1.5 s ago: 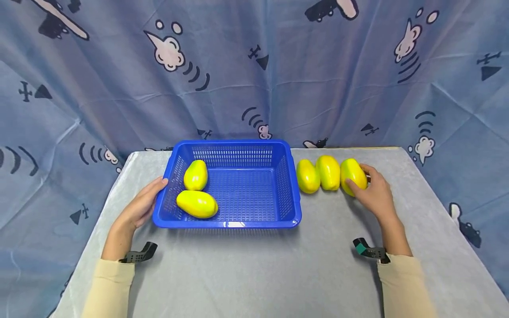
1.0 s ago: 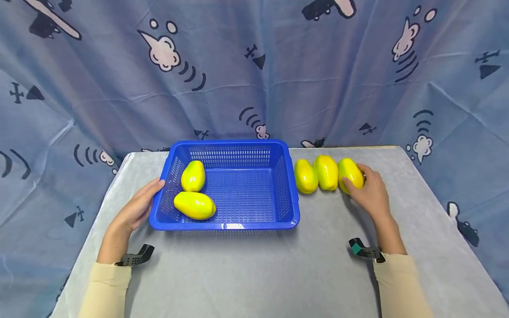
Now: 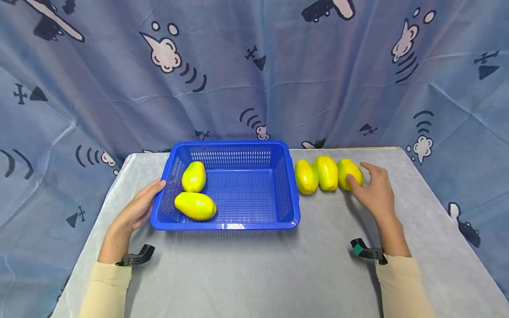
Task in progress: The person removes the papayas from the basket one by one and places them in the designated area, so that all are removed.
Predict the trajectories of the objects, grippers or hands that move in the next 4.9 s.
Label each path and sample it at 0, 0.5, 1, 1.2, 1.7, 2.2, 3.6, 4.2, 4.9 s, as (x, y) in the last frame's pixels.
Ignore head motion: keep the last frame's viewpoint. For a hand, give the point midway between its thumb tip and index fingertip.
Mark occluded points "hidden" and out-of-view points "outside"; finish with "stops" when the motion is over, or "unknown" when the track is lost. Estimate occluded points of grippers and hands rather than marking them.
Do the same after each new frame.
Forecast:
right hand: (363, 169) (360, 167) (342, 167) (335, 167) (316, 166) (290, 167) (240, 176) (223, 187) (205, 193)

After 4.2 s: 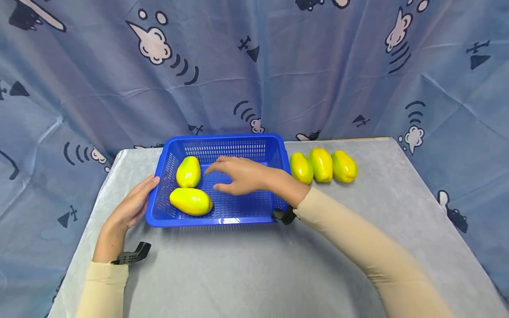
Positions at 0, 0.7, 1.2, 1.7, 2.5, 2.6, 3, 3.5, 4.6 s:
yellow-green papaya: (191, 201) (191, 201) (191, 202) (192, 202) (197, 200) (197, 200) (202, 199) (209, 190) (229, 184)
right hand: (218, 182) (201, 189) (194, 196) (194, 200) (201, 199) (203, 198) (208, 198) (216, 189) (238, 183)

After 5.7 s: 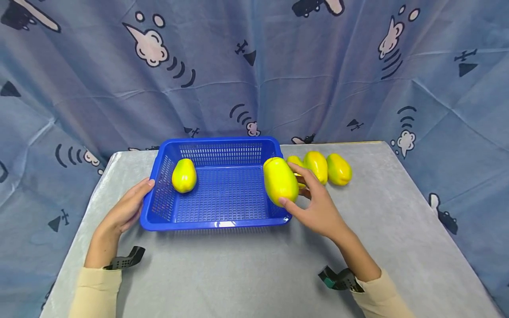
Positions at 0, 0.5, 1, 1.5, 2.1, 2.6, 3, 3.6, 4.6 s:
yellow-green papaya: (281, 182) (309, 184) (324, 193) (323, 199) (321, 201) (318, 201) stops
right hand: (292, 181) (321, 183) (334, 191) (333, 195) (330, 196) (329, 197) (332, 194) (328, 184) (310, 172)

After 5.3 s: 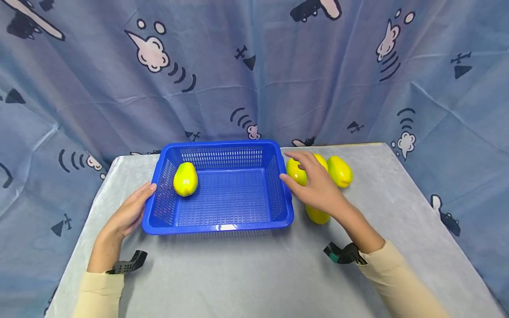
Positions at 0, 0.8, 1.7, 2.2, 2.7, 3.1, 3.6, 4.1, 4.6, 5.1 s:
right hand: (291, 165) (257, 162) (234, 157) (225, 163) (216, 169) (207, 169) (203, 169) (198, 172) (195, 172) (195, 175)

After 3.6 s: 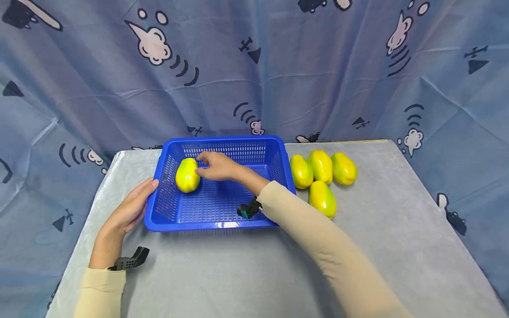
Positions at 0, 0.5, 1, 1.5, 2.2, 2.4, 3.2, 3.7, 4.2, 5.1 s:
yellow-green papaya: (188, 175) (188, 175) (188, 175) (191, 176) (193, 174) (195, 172) (217, 168) (247, 165) (273, 164) (320, 167)
right hand: (205, 165) (201, 168) (198, 168) (198, 172) (200, 170) (202, 167) (226, 163) (255, 161) (281, 160) (331, 163)

